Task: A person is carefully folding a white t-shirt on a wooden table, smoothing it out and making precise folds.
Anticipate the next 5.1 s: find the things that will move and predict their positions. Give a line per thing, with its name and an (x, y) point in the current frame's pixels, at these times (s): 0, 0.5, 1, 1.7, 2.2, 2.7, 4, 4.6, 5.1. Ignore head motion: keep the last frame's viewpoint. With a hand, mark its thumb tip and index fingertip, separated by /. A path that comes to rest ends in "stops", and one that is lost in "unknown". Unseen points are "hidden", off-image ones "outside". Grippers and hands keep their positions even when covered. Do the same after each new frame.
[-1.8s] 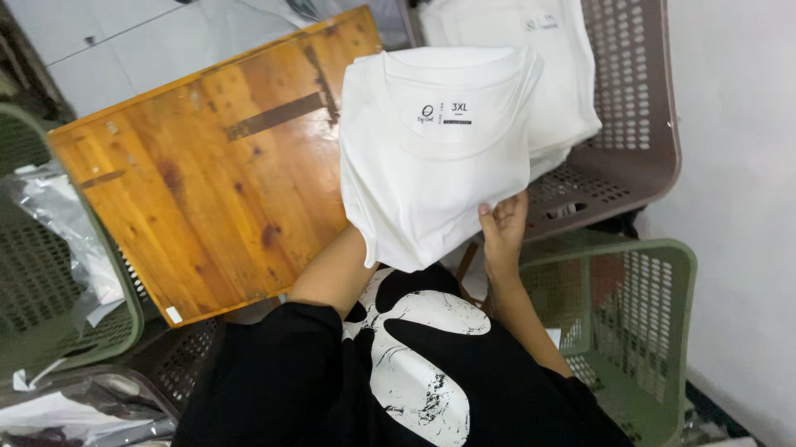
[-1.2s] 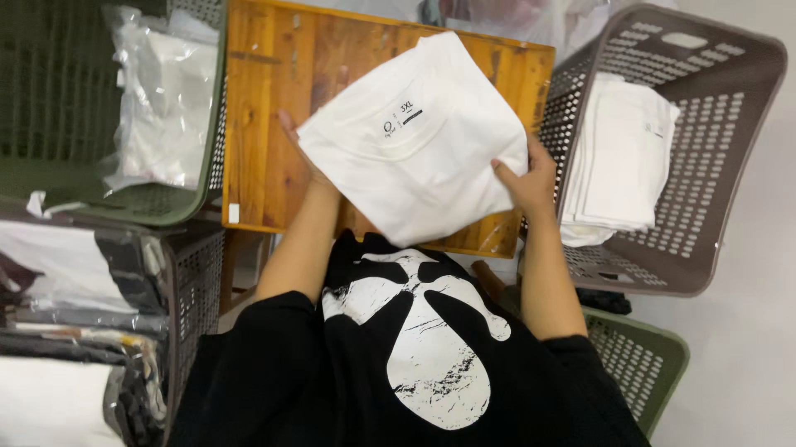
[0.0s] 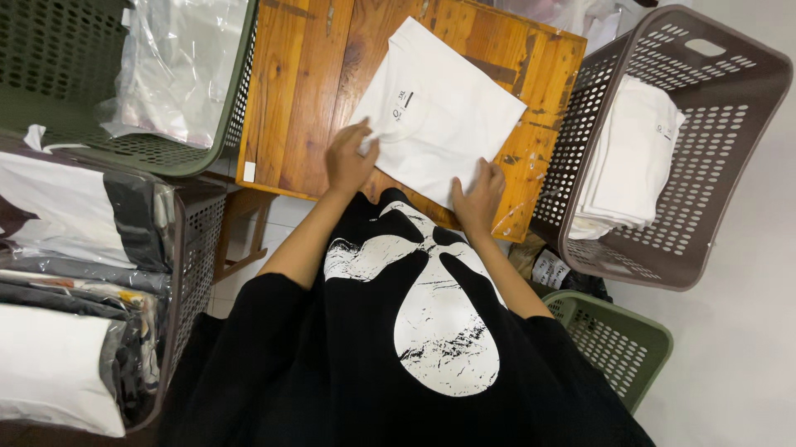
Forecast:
white t-shirt: (438, 114) (434, 117) (435, 118) (458, 133) (571, 174) (417, 91) (388, 78) (390, 100) (383, 109)
left hand: (375, 141)/(372, 134) (440, 209)/(447, 206) (397, 182)/(402, 168) (406, 188)/(397, 179) (445, 222)/(438, 218) (284, 114)/(293, 112) (209, 109)/(206, 103) (253, 190)/(243, 184) (251, 183)/(247, 178)
right hand: (455, 182)/(481, 160) (471, 156)/(451, 137) (468, 200)/(480, 200) (570, 140)/(580, 138) (789, 197)/(787, 170) unknown

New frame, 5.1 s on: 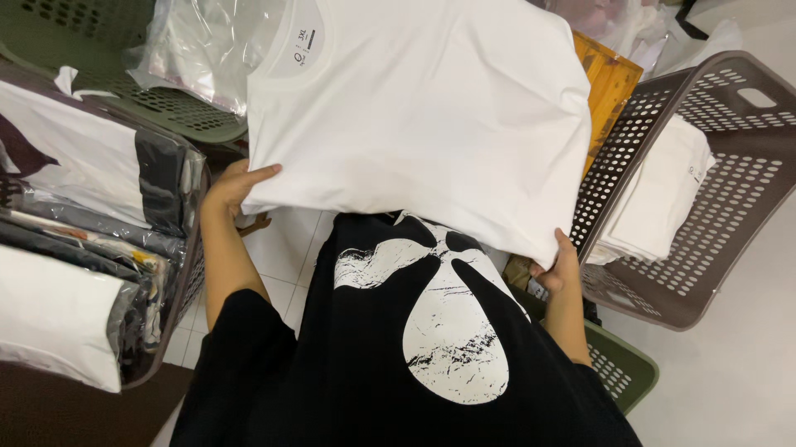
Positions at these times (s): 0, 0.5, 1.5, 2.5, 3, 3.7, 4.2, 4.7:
white t-shirt: (423, 112) (572, 40) (427, 116) (418, 144) (456, 102) (439, 91) (434, 114) (429, 134)
left hand: (278, 168)/(273, 160) (264, 18)/(263, 3) (241, 127)/(234, 125) (273, 226)/(262, 230) (238, 67)/(264, 53) (243, 85)/(226, 54) (247, 133)/(241, 127) (255, 203)/(252, 206)
right hand: (556, 229)/(545, 237) outside/(781, 54) (556, 237)/(557, 236) (503, 291)/(507, 297) (680, 182)/(653, 162) (644, 220)/(648, 223) (549, 243)/(557, 244) (508, 283)/(516, 287)

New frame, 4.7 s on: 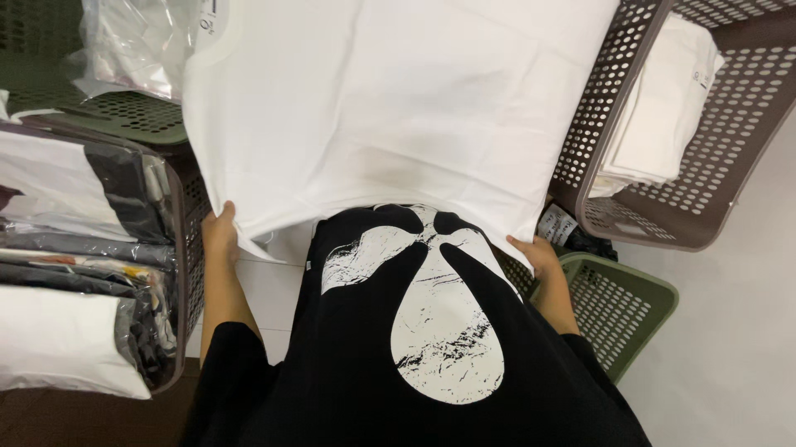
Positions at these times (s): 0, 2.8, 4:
white t-shirt: (398, 93) (405, 65) (413, 59)
left hand: (233, 199)/(231, 203) outside (274, 87)/(237, 59)
right hand: (506, 236)/(516, 238) (649, 54)/(689, 29) (501, 151)/(525, 127)

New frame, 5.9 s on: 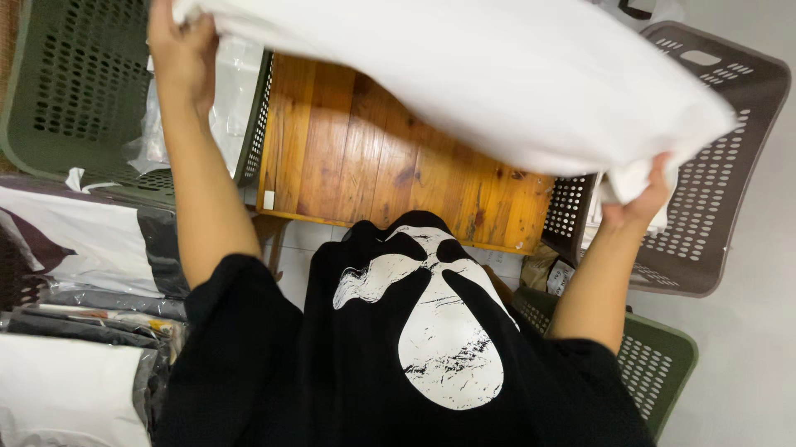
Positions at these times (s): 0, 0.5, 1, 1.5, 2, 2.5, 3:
white t-shirt: (485, 68) (440, 96) (409, 101) (399, 127) (396, 153) (403, 170) (401, 176)
right hand: (664, 155)/(656, 133) (550, 211)/(560, 211) (557, 187)/(565, 182) (539, 217)/(544, 216) (542, 244)/(545, 246) (547, 255)/(550, 254) (540, 256)/(532, 262)

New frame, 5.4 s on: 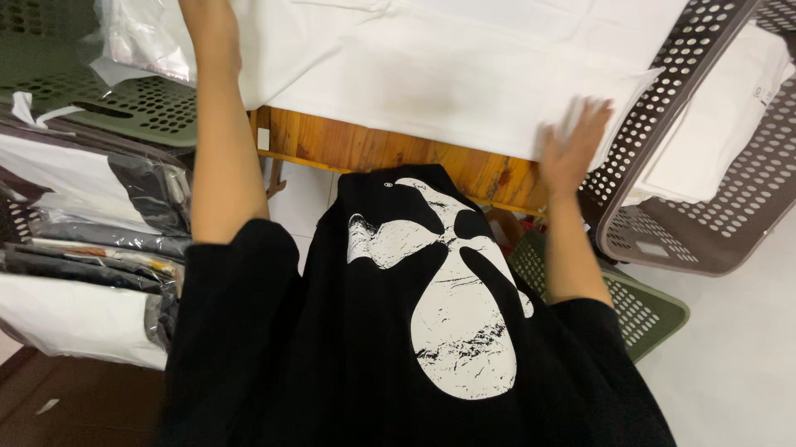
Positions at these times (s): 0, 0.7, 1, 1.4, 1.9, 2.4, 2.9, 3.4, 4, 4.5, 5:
white t-shirt: (442, 62) (448, 66) (446, 70) (439, 63) (397, 36) (386, 19) (422, 64) (432, 60) (415, 71) (401, 68) (409, 73)
left hand: outside (238, 108)/(238, 102) (238, 106)/(233, 103) (228, 114)/(238, 102) (223, 114)/(228, 100) (218, 100)/(217, 99) (242, 89)/(205, 55) (208, 84)/(194, 82) (222, 79)/(211, 86) (157, 92)/(157, 94) (154, 79)/(166, 81)
right hand: (554, 122)/(592, 100) (534, 179)/(561, 149) (538, 189)/(561, 159) (493, 133)/(509, 116) (345, 22)/(333, 1) outside (400, 86)/(409, 54) (456, 166)/(483, 136) (549, 175)/(569, 171) (553, 176)/(574, 169) (572, 173)/(581, 171)

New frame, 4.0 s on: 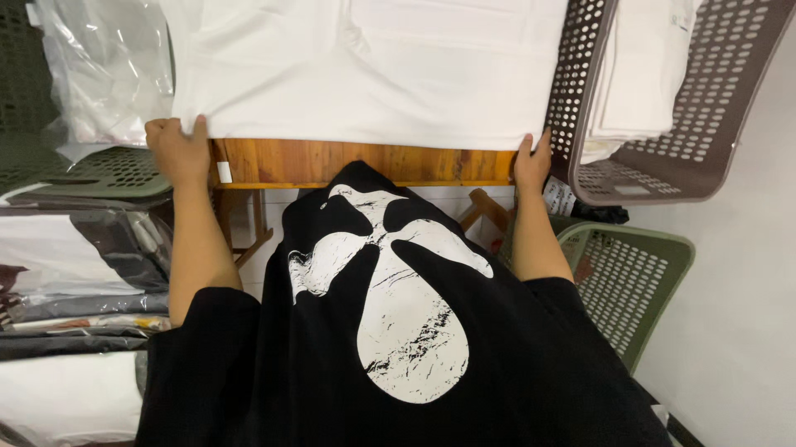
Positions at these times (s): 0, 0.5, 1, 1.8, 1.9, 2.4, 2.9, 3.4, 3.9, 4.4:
white t-shirt: (373, 65) (360, 65) (368, 66) (355, 69) (358, 70) (369, 74) (369, 72) (352, 56) (369, 56) (361, 58)
left hand: (192, 116)/(183, 125) (133, 144)/(134, 148) (127, 130)/(140, 132) (108, 131)/(111, 135) (97, 132)/(102, 135) (213, 124)/(189, 99) (299, 167)/(290, 132) (285, 151)/(273, 120) (269, 157)/(251, 129) (284, 158)/(275, 128)
right hand: (531, 135)/(549, 127) (534, 133)/(553, 123) (552, 125)/(560, 121) (557, 123)/(559, 131) (558, 122)/(560, 131) (472, 149)/(485, 116) (450, 142)/(463, 113) (454, 135)/(473, 106) (456, 141)/(467, 109) (366, 55)/(371, 30)

